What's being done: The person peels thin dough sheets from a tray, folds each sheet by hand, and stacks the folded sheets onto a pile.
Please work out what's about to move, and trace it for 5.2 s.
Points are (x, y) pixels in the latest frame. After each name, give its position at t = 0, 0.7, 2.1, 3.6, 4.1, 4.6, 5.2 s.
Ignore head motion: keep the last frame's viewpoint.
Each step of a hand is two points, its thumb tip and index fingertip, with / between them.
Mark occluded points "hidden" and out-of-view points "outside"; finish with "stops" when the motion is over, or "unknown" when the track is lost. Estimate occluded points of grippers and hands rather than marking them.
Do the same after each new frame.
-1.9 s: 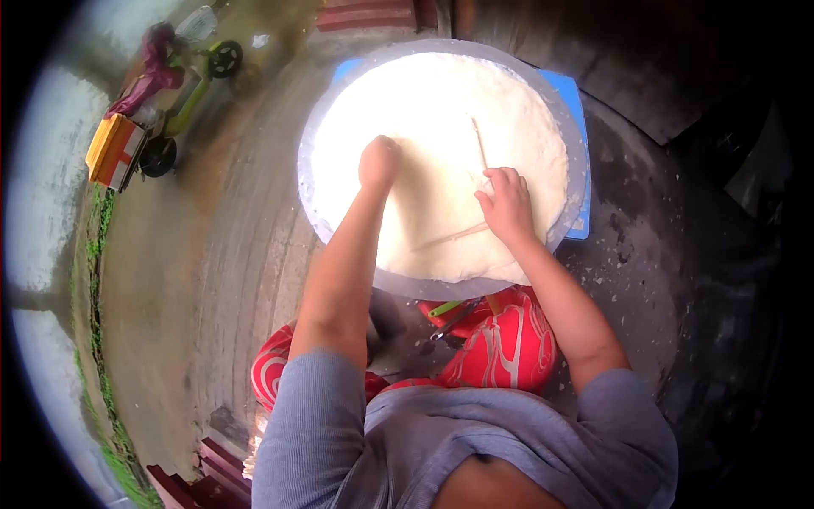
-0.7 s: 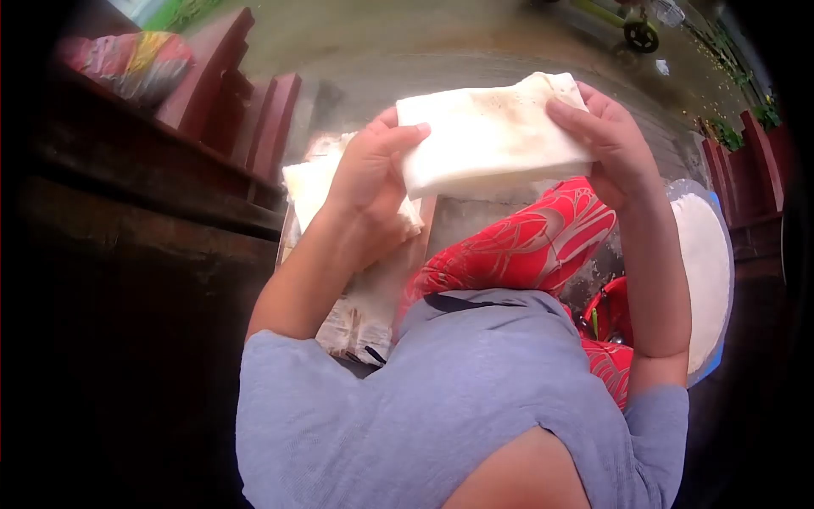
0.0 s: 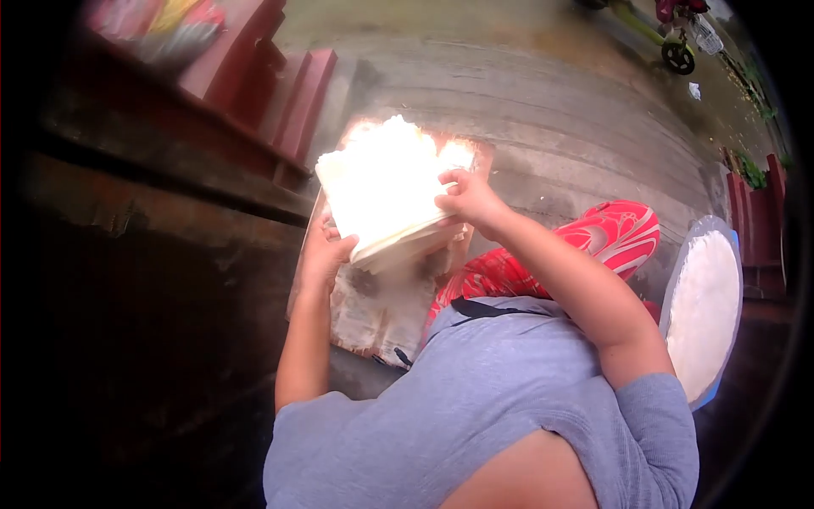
thin white dough sheet: (384, 188) (414, 179) stops
left hand: (359, 233)/(349, 217) (557, 231)/(568, 214) (653, 329)/(677, 316) (662, 325)/(677, 316) stops
right hand: (433, 198)/(435, 184) (685, 299)/(688, 297) (690, 310)/(691, 313) (702, 279)/(701, 283) (697, 273)/(697, 277) (695, 263)/(700, 265) (714, 311)/(714, 308)

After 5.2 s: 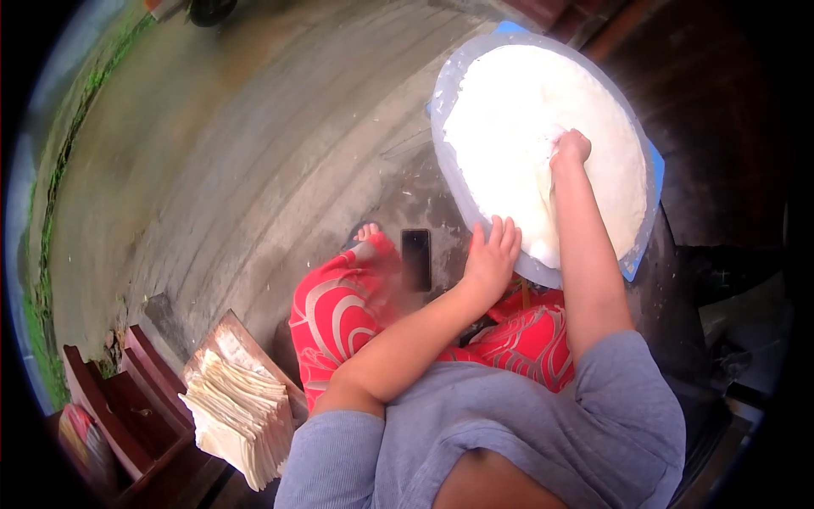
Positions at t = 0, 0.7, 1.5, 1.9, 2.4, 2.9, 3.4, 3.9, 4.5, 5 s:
thin white dough sheet: (547, 149) (548, 156) (552, 153) (579, 155) (677, 224) (729, 317) (720, 143) (589, 204) (584, 245) (673, 238)
left hand: (505, 260)/(516, 226) (507, 259)/(519, 226) (508, 257)/(523, 223) (519, 254)/(528, 225) (581, 243)/(598, 276) (693, 249)/(689, 238) (669, 10)/(654, 2) (498, 225)/(496, 217) (464, 272)/(473, 259) (564, 175)/(574, 154)
right hand: (568, 130)/(564, 127) (556, 84)/(553, 90) (535, 73)/(543, 85) (650, 128)/(636, 129) (769, 299)/(763, 282) unknown

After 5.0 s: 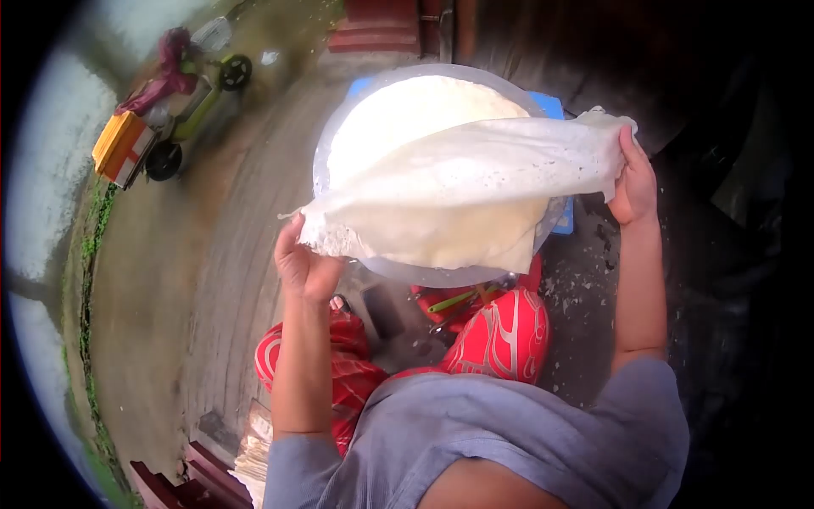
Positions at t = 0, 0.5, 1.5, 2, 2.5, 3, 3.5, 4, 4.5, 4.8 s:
thin white dough sheet: (458, 185) (459, 252) (450, 200) (446, 206) (449, 207) (425, 208) (424, 207) (453, 196) (450, 196) (434, 204)
left hand: (300, 218)/(320, 195) (373, 325)/(378, 313) (363, 257)/(349, 255) (349, 276)/(345, 277) (501, 262)/(486, 222) (415, 274)/(381, 253) (370, 243)/(360, 238) (474, 238)/(466, 209) (456, 244)/(443, 219) (418, 274)/(410, 255)
right hand: (626, 126)/(605, 120) (601, 239)/(588, 239) (565, 205)/(563, 224) (571, 210)/(570, 213) (543, 189)/(545, 191) (469, 218)/(466, 198) (472, 227)/(469, 221) (490, 215)/(494, 199) (489, 211)/(504, 194) (459, 193)/(464, 177)

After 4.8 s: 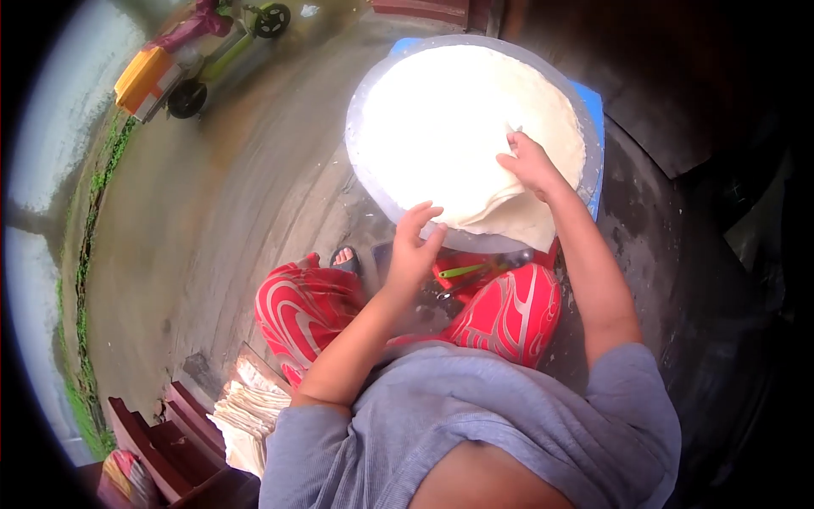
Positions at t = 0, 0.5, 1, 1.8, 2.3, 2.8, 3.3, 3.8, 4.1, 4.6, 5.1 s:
thin white dough sheet: (468, 165) (233, 335) (185, 462) (237, 441) stops
thin white dough sheet: (458, 99) (458, 99) (458, 99) (458, 99) (458, 99) (458, 99) (473, 136) (475, 138) (468, 139) (471, 144) (487, 147)
left hand: (445, 229)/(440, 209) (200, 376)/(216, 334) (197, 488)/(185, 476) (239, 453)/(228, 441) (222, 426)/(209, 416) (221, 379)/(212, 361) (392, 273)/(398, 247) (437, 235)/(433, 206) (436, 226)/(425, 211) (438, 220)/(425, 206) (430, 215)/(426, 203)
right hand: (496, 158)/(502, 144) (202, 339)/(205, 282) (172, 456)/(167, 442) (270, 476)/(257, 473) (243, 448)/(236, 446) (443, 226)/(445, 207) (449, 201)/(450, 198) (475, 143)/(480, 142) (429, 187)/(437, 177) (427, 122)/(436, 92) (463, 77)/(467, 91)

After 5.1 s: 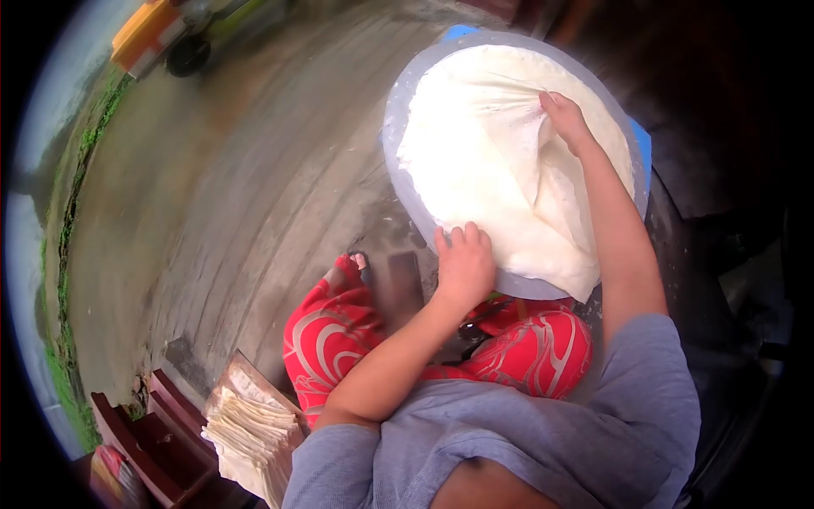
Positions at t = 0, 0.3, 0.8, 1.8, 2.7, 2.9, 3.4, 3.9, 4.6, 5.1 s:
thin white dough sheet: (528, 165) (562, 154) (700, 218) (638, 91) (537, 206) (523, 189) (541, 192) (529, 97) (546, 197) (538, 197)
left hand: (483, 256)/(479, 241) (486, 258)/(480, 245) (608, 298)/(610, 243) outside (436, 173)/(436, 167) (472, 191)/(464, 147) (430, 221)/(436, 209) (551, 222)/(494, 161) (483, 248)/(490, 222) (563, 300)/(577, 285)
right hand: (538, 95)/(537, 110) (670, 140)/(660, 144) unknown

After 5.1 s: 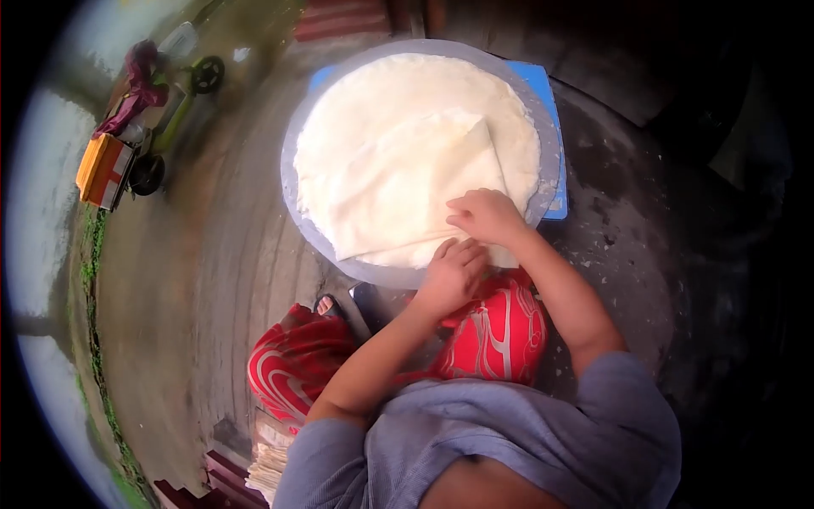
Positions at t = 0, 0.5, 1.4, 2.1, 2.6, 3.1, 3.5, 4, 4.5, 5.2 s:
thin white dough sheet: (422, 188) (408, 187) (419, 183) (448, 175) (426, 176) (252, 443) outside (285, 508) stops
left hand: (479, 273)/(488, 253) (342, 248)/(314, 243) (348, 209)/(343, 208) (447, 225)/(438, 194) (421, 277)/(415, 254) (230, 493)/(227, 443) outside outside outside (259, 492)/(253, 487)
right hand: (457, 219)/(452, 206) (462, 161)/(466, 136) (485, 178)/(481, 167) (494, 205)/(503, 182) (456, 180)/(460, 162) (226, 469)/(196, 406) outside (277, 504)/(267, 492) outside (269, 500)/(259, 505)

